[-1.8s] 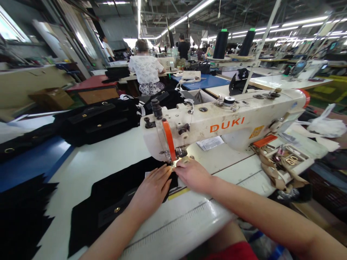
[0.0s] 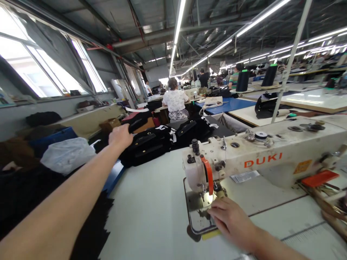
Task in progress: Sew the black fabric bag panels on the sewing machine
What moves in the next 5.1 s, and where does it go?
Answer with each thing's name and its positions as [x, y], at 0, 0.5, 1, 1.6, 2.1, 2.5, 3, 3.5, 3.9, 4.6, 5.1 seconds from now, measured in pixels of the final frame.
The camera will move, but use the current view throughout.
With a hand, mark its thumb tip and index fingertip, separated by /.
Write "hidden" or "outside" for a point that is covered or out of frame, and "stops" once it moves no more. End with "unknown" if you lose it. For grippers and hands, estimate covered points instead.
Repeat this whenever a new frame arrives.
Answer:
black fabric bag panel: [87, 231] [87, 231] outside outside [130, 259] [160, 233] [155, 232] [156, 227] [156, 245] [152, 241] [155, 240]
white fabric label: hidden hidden hidden hidden hidden hidden hidden [250, 170] [229, 207] [191, 230] [201, 214]
right hand: [214, 215]/[209, 221] [215, 218]/[208, 224] [214, 221]/[208, 224] [214, 221]/[208, 225] [214, 219]/[210, 224] [248, 176]/[247, 176] [246, 175]/[247, 176] [249, 174]/[247, 176] [233, 205]/[232, 209] [199, 224]/[204, 227] [206, 211]/[204, 214]

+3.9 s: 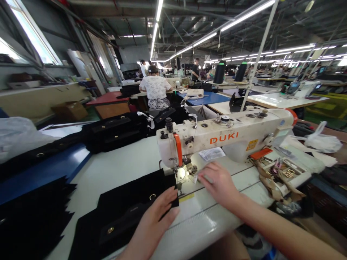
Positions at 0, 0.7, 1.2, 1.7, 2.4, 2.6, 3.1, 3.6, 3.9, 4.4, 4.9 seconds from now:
black fabric bag panel: [125, 215] [121, 215] [123, 212] [125, 211] [126, 209] [127, 208] [127, 208] [123, 214] [128, 208] [131, 201] [131, 200]
white fabric label: [196, 178] [161, 201] [172, 188] [172, 186] [173, 185] [173, 184] [173, 184] [163, 187] [165, 181] [165, 177] [165, 177]
left hand: [176, 206]/[176, 190] [161, 201]/[162, 193] [166, 195]/[172, 191] [167, 191]/[174, 190] [166, 189]/[174, 188] [166, 190]/[174, 188] [167, 190]/[174, 189] [170, 198]/[175, 188] [174, 192]/[177, 182] [174, 187]/[178, 178] [175, 188]/[178, 179]
right hand: [199, 176]/[198, 180] [169, 195]/[173, 198] [177, 185]/[174, 188] [177, 212]/[174, 209] [179, 212]/[174, 209] [179, 211]/[174, 208] [180, 208]/[175, 207] [179, 191]/[177, 191] [181, 184]/[181, 185] [181, 181]/[180, 181] [182, 183]/[181, 184]

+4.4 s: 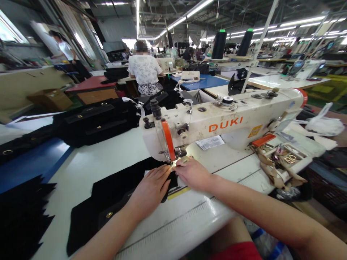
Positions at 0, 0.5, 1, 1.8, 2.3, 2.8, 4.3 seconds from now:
black fabric bag panel: [118, 201] [118, 199] [119, 198] [113, 205] [97, 210] [84, 104] [86, 114]
white fabric label: [158, 170] [158, 170] [158, 169] [161, 171] [133, 195] hidden hidden
left hand: [169, 180]/[173, 170] [170, 181]/[173, 171] [169, 182]/[174, 171] [163, 186]/[167, 174] [75, 239]/[93, 218] [103, 113]/[102, 105] outside
right hand: [177, 173]/[176, 173] [177, 176]/[177, 176] [177, 175]/[176, 175] [179, 174]/[178, 176] [180, 188]/[175, 192] [180, 185]/[178, 191] [181, 188]/[175, 193]

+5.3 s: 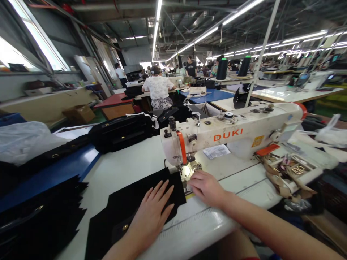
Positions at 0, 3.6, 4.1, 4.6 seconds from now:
black fabric bag panel: [133, 213] [138, 205] stops
white fabric label: hidden hidden [218, 150] [201, 192]
right hand: [191, 186]/[188, 188] [221, 154]/[219, 156] [221, 153]/[219, 156] [209, 186]/[205, 186]

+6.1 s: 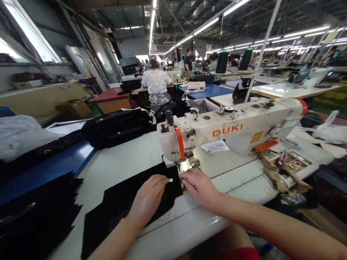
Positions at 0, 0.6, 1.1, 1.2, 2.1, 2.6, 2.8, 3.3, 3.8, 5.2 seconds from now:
black fabric bag panel: [129, 206] [133, 199] [135, 198] [135, 198] [133, 201] [133, 203] [133, 203] [132, 203] [136, 196] [137, 194]
white fabric label: [169, 181] [166, 173] [169, 175] [169, 174] [176, 178] [176, 177] [176, 178] [167, 177] [169, 172] [168, 171]
left hand: [166, 185]/[171, 183] [172, 177]/[178, 177] [175, 180]/[180, 179] [176, 180]/[180, 179] [175, 183]/[180, 181] [175, 183]/[180, 181] [175, 183]/[180, 181] [176, 190]/[179, 178] [179, 184]/[181, 174] [178, 182]/[181, 172]
right hand: [182, 183]/[177, 182] [183, 196]/[180, 194] [184, 198]/[181, 196] [184, 198]/[181, 196] [185, 198]/[182, 197] [184, 197]/[182, 196] [185, 189]/[181, 189] [183, 179]/[183, 180] [184, 175]/[185, 176] [184, 176]/[183, 176]

